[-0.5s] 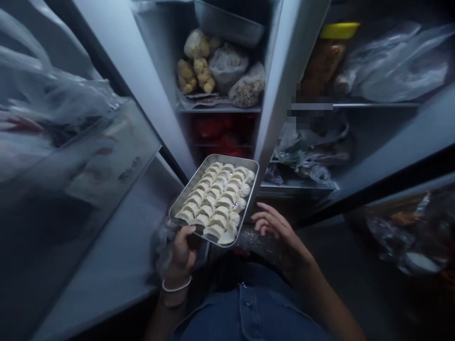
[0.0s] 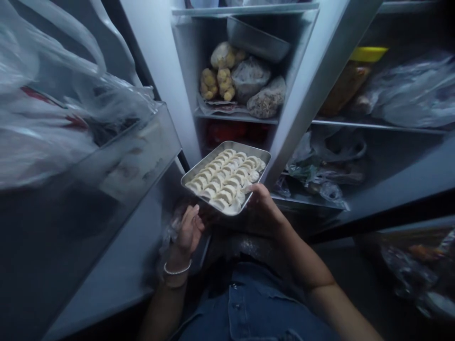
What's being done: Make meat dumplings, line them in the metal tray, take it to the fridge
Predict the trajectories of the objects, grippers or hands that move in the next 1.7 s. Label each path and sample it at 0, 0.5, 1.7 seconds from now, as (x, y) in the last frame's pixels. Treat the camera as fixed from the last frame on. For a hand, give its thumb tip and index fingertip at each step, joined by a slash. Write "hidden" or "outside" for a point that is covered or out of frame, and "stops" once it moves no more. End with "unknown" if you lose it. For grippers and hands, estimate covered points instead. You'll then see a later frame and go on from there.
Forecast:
metal tray of dumplings: (226, 177) (233, 128) (229, 132)
left hand: (200, 206)/(203, 199) (212, 238)/(214, 228) (233, 123)/(233, 126)
right hand: (247, 180)/(242, 184) (231, 125)/(230, 127) (234, 138)/(239, 135)

